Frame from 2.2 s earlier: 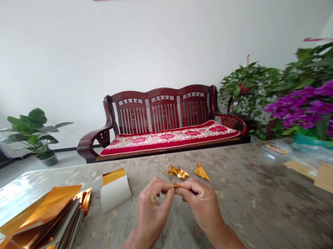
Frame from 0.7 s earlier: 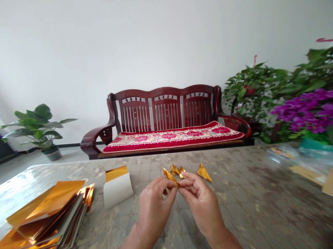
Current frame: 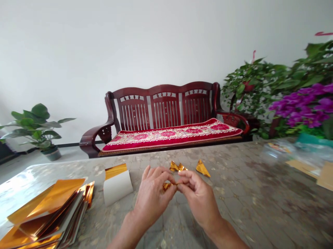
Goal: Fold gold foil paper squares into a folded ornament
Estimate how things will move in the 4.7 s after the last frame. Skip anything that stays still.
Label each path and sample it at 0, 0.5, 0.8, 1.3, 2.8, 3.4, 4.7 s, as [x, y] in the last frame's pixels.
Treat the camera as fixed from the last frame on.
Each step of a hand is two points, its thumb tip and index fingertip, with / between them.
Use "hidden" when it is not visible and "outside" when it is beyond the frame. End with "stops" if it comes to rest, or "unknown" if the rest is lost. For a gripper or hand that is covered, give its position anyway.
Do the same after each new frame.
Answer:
gold foil folded piece (wide, pleated): [169, 185] [175, 192] [174, 197] [177, 196] [182, 184] [179, 176] [178, 195]
left hand: [174, 185]/[174, 186] [173, 181]/[173, 186] [171, 182]/[172, 186] [173, 181]/[174, 187] [181, 187]/[176, 186] [166, 178]/[167, 182] [172, 196]/[177, 199]
right hand: [178, 183]/[178, 175] [177, 181]/[176, 185] [178, 183]/[177, 188] [178, 181]/[179, 189] [182, 177]/[182, 180] [184, 176]/[183, 178] [186, 196]/[179, 198]

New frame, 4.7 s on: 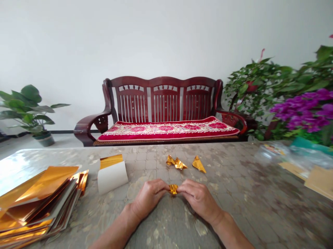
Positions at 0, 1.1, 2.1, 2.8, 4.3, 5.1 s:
gold foil folded triangle: [198, 164] [198, 164] [198, 164] [198, 164] [197, 163] [166, 180]
left hand: [168, 189]/[172, 192] [170, 192]/[174, 197] [167, 192]/[172, 198] [169, 184]/[169, 185] [161, 174]/[161, 170] [173, 185]/[168, 165]
right hand: [181, 190]/[174, 192] [179, 192]/[171, 194] [179, 188]/[173, 188] [182, 183]/[177, 177] [200, 163]/[203, 157] [175, 183]/[166, 173]

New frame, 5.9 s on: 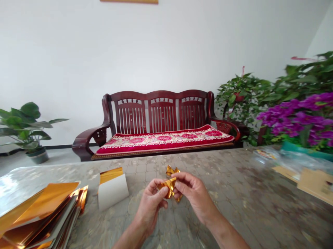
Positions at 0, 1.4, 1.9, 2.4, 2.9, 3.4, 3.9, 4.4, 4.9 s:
gold foil folded triangle: [170, 186] [170, 195] [169, 192] [165, 197] [171, 197] [169, 188] [168, 187] stops
left hand: [168, 187]/[166, 186] [173, 192]/[170, 199] [175, 191]/[168, 197] [167, 186]/[167, 195] [169, 186]/[168, 192] [169, 189]/[169, 193] [166, 188]/[168, 191] [167, 187]/[169, 190] [167, 187]/[170, 189]
right hand: [174, 181]/[172, 177] [172, 191]/[170, 191] [168, 196]/[164, 189] [175, 183]/[169, 183] [171, 188]/[172, 194] [173, 186]/[173, 187] [174, 190]/[171, 188] stops

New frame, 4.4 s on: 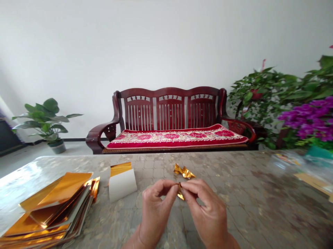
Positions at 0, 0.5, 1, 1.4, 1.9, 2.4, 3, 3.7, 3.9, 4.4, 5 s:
gold foil folded triangle: [179, 185] [179, 184] [179, 186] [178, 186] [179, 189] [181, 189] [176, 194] [174, 194] [178, 188] [175, 189] [175, 194]
left hand: [177, 186]/[179, 189] [176, 185]/[179, 188] [176, 187]/[181, 187] [175, 188]/[181, 190] [175, 190]/[182, 192] [184, 188]/[180, 194] [184, 190]/[175, 191] [177, 188]/[177, 195] [172, 179]/[171, 170] [168, 189]/[172, 181] [171, 193]/[167, 193]
right hand: [185, 189]/[180, 188] [185, 188]/[180, 187] [185, 188]/[181, 189] [185, 190]/[180, 190] [184, 188]/[182, 193] [185, 187]/[185, 194] [182, 191]/[180, 190] [180, 188]/[178, 182] [187, 181]/[184, 177] [185, 183]/[184, 180] [182, 187]/[182, 186]

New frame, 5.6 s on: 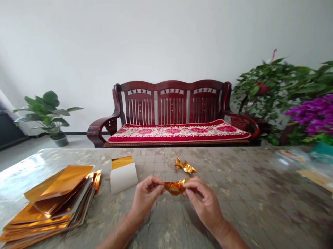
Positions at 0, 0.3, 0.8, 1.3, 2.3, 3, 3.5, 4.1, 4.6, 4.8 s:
gold foil folded triangle: [175, 187] [175, 187] [173, 196] [173, 197] [173, 199] [174, 203] [174, 204] [174, 194] stops
left hand: [165, 185]/[162, 187] [163, 188]/[163, 192] [164, 194]/[167, 198] [168, 199]/[173, 200] [168, 200]/[173, 203] [170, 205]/[174, 211] [169, 205]/[174, 213] [164, 196]/[169, 198] [164, 197]/[168, 199] [165, 200]/[168, 197]
right hand: [186, 189]/[184, 189] [185, 193]/[178, 191] [183, 198]/[178, 203] [182, 200]/[175, 203] [181, 200]/[175, 203] [180, 203]/[176, 210] [182, 202]/[175, 210] [184, 196]/[177, 194] [185, 196]/[177, 189] [186, 197]/[177, 187]

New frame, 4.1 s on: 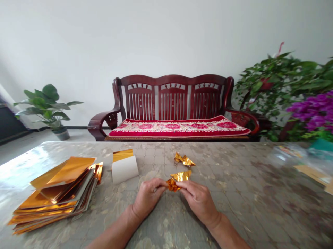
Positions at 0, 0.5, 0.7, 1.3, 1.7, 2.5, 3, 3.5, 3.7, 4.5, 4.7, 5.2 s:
gold foil folded triangle: [173, 185] [173, 185] [174, 185] [173, 186] [172, 188] [203, 160] [202, 159] [200, 158] stops
left hand: [163, 186]/[168, 188] [164, 188]/[168, 189] [164, 190]/[167, 187] [166, 191]/[166, 184] [167, 193]/[167, 184] [164, 172]/[166, 174] [189, 160]/[196, 158] [189, 164]/[191, 165] stops
right hand: [182, 187]/[176, 184] [184, 186]/[175, 180] [184, 187]/[176, 178] [185, 189]/[178, 184] [184, 190]/[179, 191] [209, 166]/[208, 167] [208, 163]/[206, 162] [207, 164]/[203, 163] [206, 164]/[203, 163] [205, 164]/[202, 164] [205, 163]/[202, 164] [200, 162]/[200, 162]

